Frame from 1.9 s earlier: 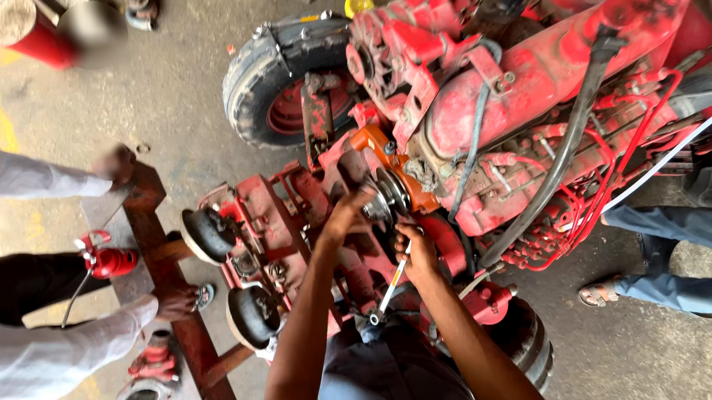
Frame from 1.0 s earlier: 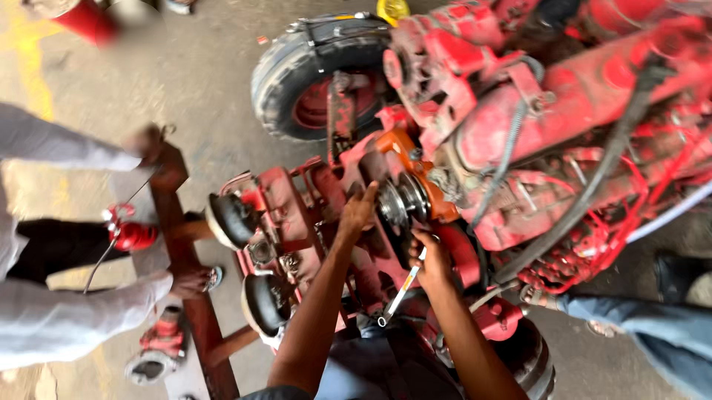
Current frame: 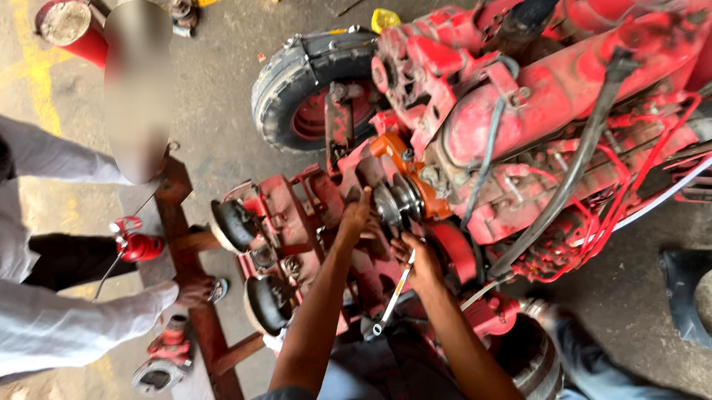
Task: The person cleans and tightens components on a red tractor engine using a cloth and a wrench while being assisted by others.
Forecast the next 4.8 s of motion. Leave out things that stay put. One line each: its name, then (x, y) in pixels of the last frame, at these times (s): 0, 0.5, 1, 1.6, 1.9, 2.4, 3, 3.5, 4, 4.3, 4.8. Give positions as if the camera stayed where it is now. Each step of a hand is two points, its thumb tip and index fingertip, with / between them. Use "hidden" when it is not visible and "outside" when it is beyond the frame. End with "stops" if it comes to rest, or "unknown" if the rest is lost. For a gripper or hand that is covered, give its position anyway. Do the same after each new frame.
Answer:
silver ring wrench: (398, 289) (399, 284) (400, 288) (402, 287) (401, 285) (403, 297) (437, 343) (414, 335) (406, 366) (386, 385) outside
steel pulley ring: (387, 209) (388, 206) (385, 209) (384, 210) (383, 214) (382, 231) (409, 273) (382, 303) (364, 301) (362, 302) (353, 311)
white cloth: (276, 340) (276, 340) (276, 340) (276, 340) (276, 340) (276, 340) (276, 340) (309, 390) outside outside outside
left hand: (370, 190)/(374, 203) (373, 194)/(373, 191) (366, 194)/(371, 217) (367, 196)/(367, 199) (378, 200)/(368, 194) (368, 228)/(362, 209) (362, 328)/(351, 315) (303, 328)/(308, 324) (336, 339)/(336, 333) (329, 335)/(328, 333) (316, 348)/(310, 337)
right hand: (407, 236)/(404, 236) (407, 235)/(404, 234) (406, 238)/(405, 237) (404, 240)/(403, 235) (401, 240)/(400, 234) (408, 244)/(402, 244) (423, 291)/(417, 293) (393, 320)/(392, 311) (371, 326)/(380, 319) (364, 335)/(374, 325) (359, 358)/(366, 344)

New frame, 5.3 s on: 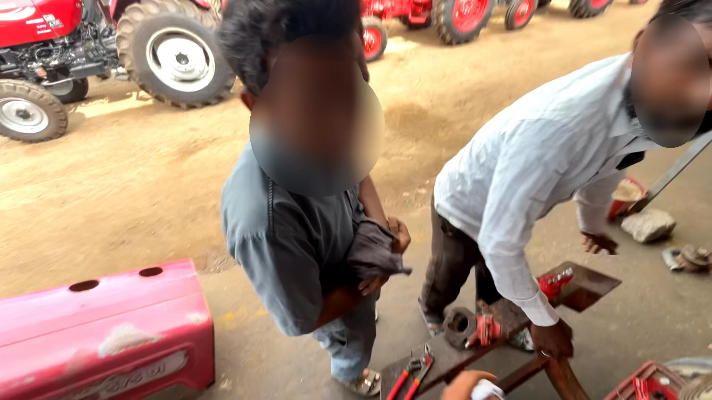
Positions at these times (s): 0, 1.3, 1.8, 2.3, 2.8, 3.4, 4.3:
silver ring wrench: hidden (507, 386) (502, 192) (540, 166) (602, 131) outside outside
white cloth: (487, 391) (496, 372) (497, 183) (531, 148) (583, 114) outside outside
left hand: outside/(490, 383) (500, 366)/(500, 366) (499, 186)/(501, 192) (540, 156)/(539, 166) (607, 131)/(611, 139) outside outside
right hand: (464, 379)/(465, 380) (537, 373)/(539, 358) (476, 221)/(486, 212) (536, 189)/(524, 188) (580, 131)/(575, 133) outside outside

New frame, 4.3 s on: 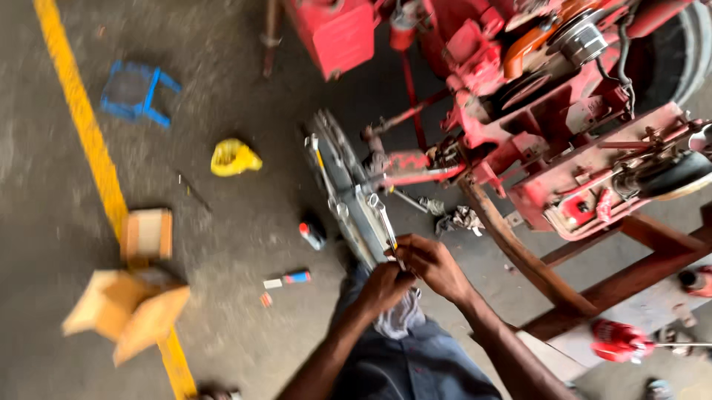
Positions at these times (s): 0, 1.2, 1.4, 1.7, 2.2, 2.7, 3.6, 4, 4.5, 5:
silver ring wrench: (389, 236) (502, 118) (510, 92) (503, 96) (506, 92) (497, 94) (509, 82) (505, 87) (504, 94) (503, 98)
white cloth: (400, 314) (480, 118) (492, 89) (493, 94) (497, 89) (501, 86) stops
left hand: (412, 280)/(407, 283) (499, 78)/(515, 69) (506, 77)/(520, 71) (502, 79)/(517, 74) (503, 80)/(518, 73) (507, 77)/(520, 70) (503, 81)/(522, 70) (503, 80)/(523, 68) (507, 75)/(523, 67) (508, 75)/(523, 66)
right hand: (401, 253)/(393, 248) (509, 112)/(499, 113) (512, 95)/(504, 92) (514, 88)/(506, 85) (513, 86)/(506, 84) (508, 89)/(501, 88) (516, 82)/(504, 79) (507, 92)/(499, 92) (510, 92)/(500, 89) (514, 91)/(505, 90)

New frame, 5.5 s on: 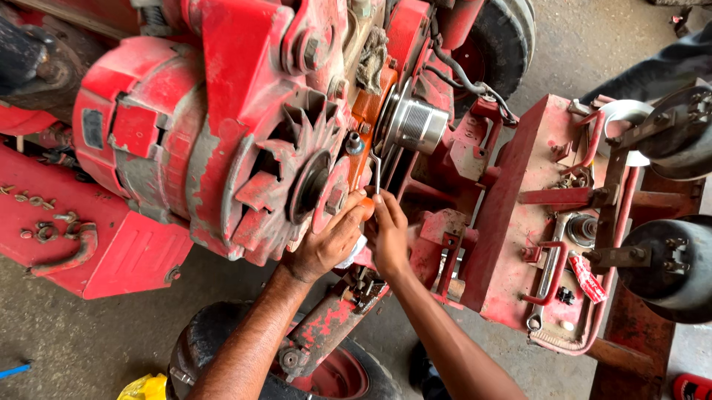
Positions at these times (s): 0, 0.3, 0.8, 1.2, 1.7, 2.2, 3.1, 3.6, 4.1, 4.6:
silver ring wrench: (377, 196) (386, 178) (380, 164) (374, 168) (378, 179) (382, 182) (371, 181) (381, 218) (378, 165) (371, 166)
right hand: (378, 196)/(367, 192) (382, 187)/(383, 180) (381, 165)/(374, 161) (381, 164)/(367, 175) (383, 159)/(373, 161) (384, 162)/(378, 167) (378, 172)/(369, 177) (381, 168)/(375, 180) (378, 168)/(373, 166) (378, 160)/(381, 160)

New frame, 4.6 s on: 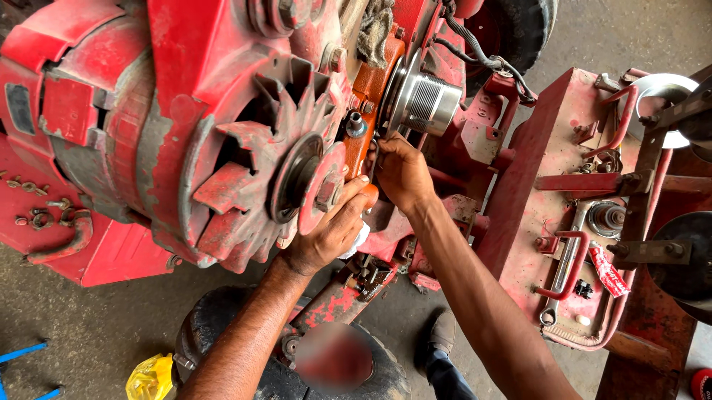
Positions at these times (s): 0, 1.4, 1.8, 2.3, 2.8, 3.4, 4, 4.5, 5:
silver ring wrench: (376, 150) (381, 180) (393, 171) (398, 147) (400, 138) (389, 149) (397, 204) (417, 166) (404, 168)
white cloth: (357, 240) (359, 246) (356, 246) (354, 245) (452, 279) (455, 211) (382, 309) (441, 259) (423, 186)
left hand: (359, 208)/(368, 194) (361, 213)/(370, 193) (362, 215)/(370, 200) (364, 214)/(369, 201) (433, 208)/(428, 201) (413, 171)/(389, 153) (374, 247)/(373, 237) (412, 196)/(408, 169) (384, 157)/(387, 140)
right hand: (384, 144)/(387, 144) (379, 199)/(372, 193) (388, 188)/(392, 191) (397, 156)/(406, 152) (404, 144)/(407, 132) (407, 179)/(405, 159) (402, 229)/(388, 212) (402, 178)/(404, 165) (403, 197)/(411, 165)

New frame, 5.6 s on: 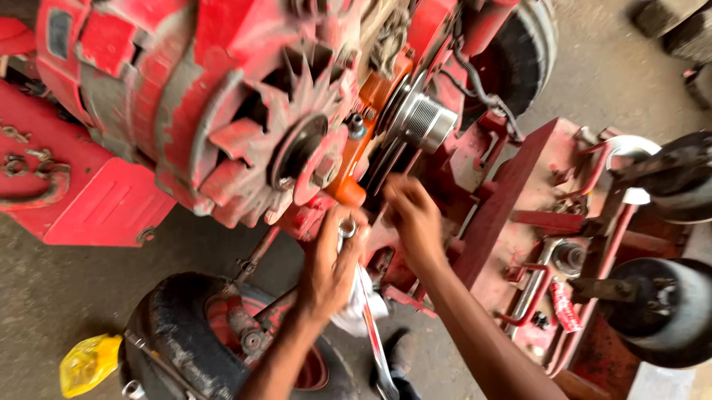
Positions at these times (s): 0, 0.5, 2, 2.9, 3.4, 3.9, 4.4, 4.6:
silver ring wrench: (368, 311) (343, 248) (346, 238) stops
white cloth: (358, 302) (338, 249) hidden hidden hidden hidden hidden hidden
left hand: (363, 229)/(362, 223) (362, 194)/(357, 185) (362, 198)/(359, 192) stops
right hand: (395, 193)/(391, 188) (368, 142)/(369, 141) (365, 140)/(367, 147) stops

